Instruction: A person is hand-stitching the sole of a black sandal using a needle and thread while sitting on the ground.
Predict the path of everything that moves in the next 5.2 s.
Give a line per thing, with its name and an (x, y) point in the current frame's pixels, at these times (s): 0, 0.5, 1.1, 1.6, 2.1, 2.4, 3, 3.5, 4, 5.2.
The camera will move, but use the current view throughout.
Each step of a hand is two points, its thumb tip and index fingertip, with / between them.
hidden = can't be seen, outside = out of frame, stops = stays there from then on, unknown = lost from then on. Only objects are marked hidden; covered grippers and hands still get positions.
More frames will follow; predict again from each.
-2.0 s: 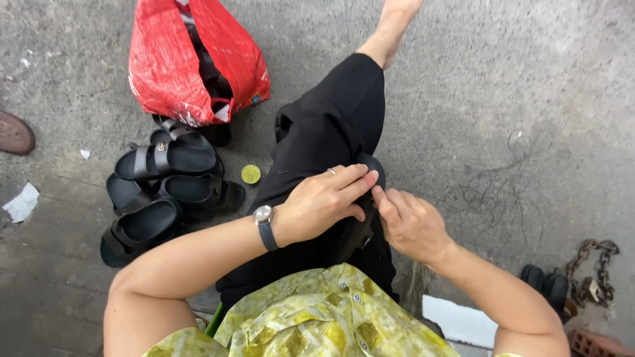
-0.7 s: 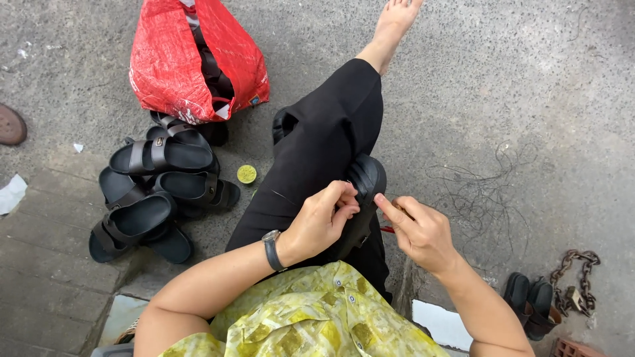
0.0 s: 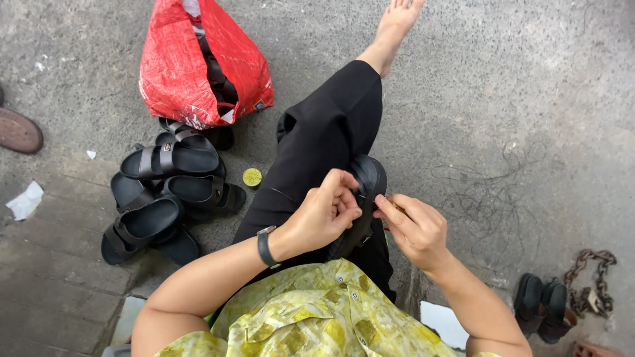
black sandal: (362, 205) (370, 200) (373, 201) (370, 205) (375, 202) (364, 202) (360, 199) (357, 197) (357, 197) (369, 192)
wooden-handled stitching awl: (394, 205) (402, 226) (398, 209) (441, 220) (415, 220) (402, 209) (406, 195) (377, 185) (376, 193) (384, 200)
thin sewing thread: (291, 192) (303, 192) (296, 189) (289, 187) (411, 261) (394, 252) hidden hidden (274, 187) (291, 185)
left hand: (357, 208)/(354, 183) (374, 205)/(378, 206) (369, 209)/(358, 219) (367, 213)/(357, 192) (356, 186)/(366, 191) (357, 204)/(331, 182) (357, 200)/(360, 168) (364, 202)/(363, 172) (350, 206)/(361, 205) (372, 203)/(362, 213)
right hand: (383, 210)/(377, 196) (411, 231)/(389, 215) (404, 222)/(402, 206) (434, 223)/(435, 194) (389, 218)/(385, 216) (378, 205)/(374, 201) (399, 204)/(378, 185) (390, 197)/(365, 184) (379, 203)/(376, 184) (391, 205)/(384, 196)

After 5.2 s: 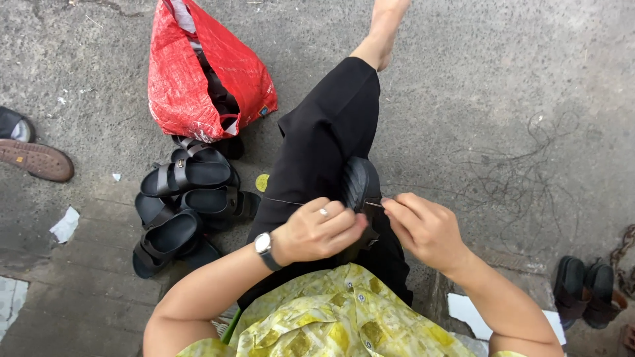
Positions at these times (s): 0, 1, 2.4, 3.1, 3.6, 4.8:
wooden-handled stitching awl: (382, 206) (406, 222) (385, 221) (399, 210) (384, 206) (411, 220)
thin sewing thread: (285, 201) (278, 204) (358, 196) (286, 179) (286, 179) (279, 211)
left hand: (364, 215)/(356, 225) (361, 216)/(350, 215) (359, 203)/(324, 194) (352, 211)/(353, 179) (362, 210)/(360, 188) (360, 219)/(362, 204)
right hand: (389, 211)/(381, 203) (384, 227)/(395, 186) (383, 198)/(366, 183) (396, 216)/(376, 199) (392, 219)/(376, 201) (401, 225)/(385, 207)

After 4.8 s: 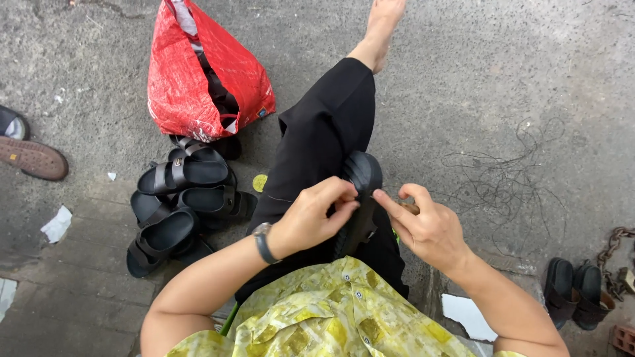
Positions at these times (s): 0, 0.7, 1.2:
wooden-handled stitching awl: (407, 207) (378, 207) (391, 208)
right hand: (397, 213)/(382, 195) (377, 211)/(373, 201) (380, 197)/(377, 194)

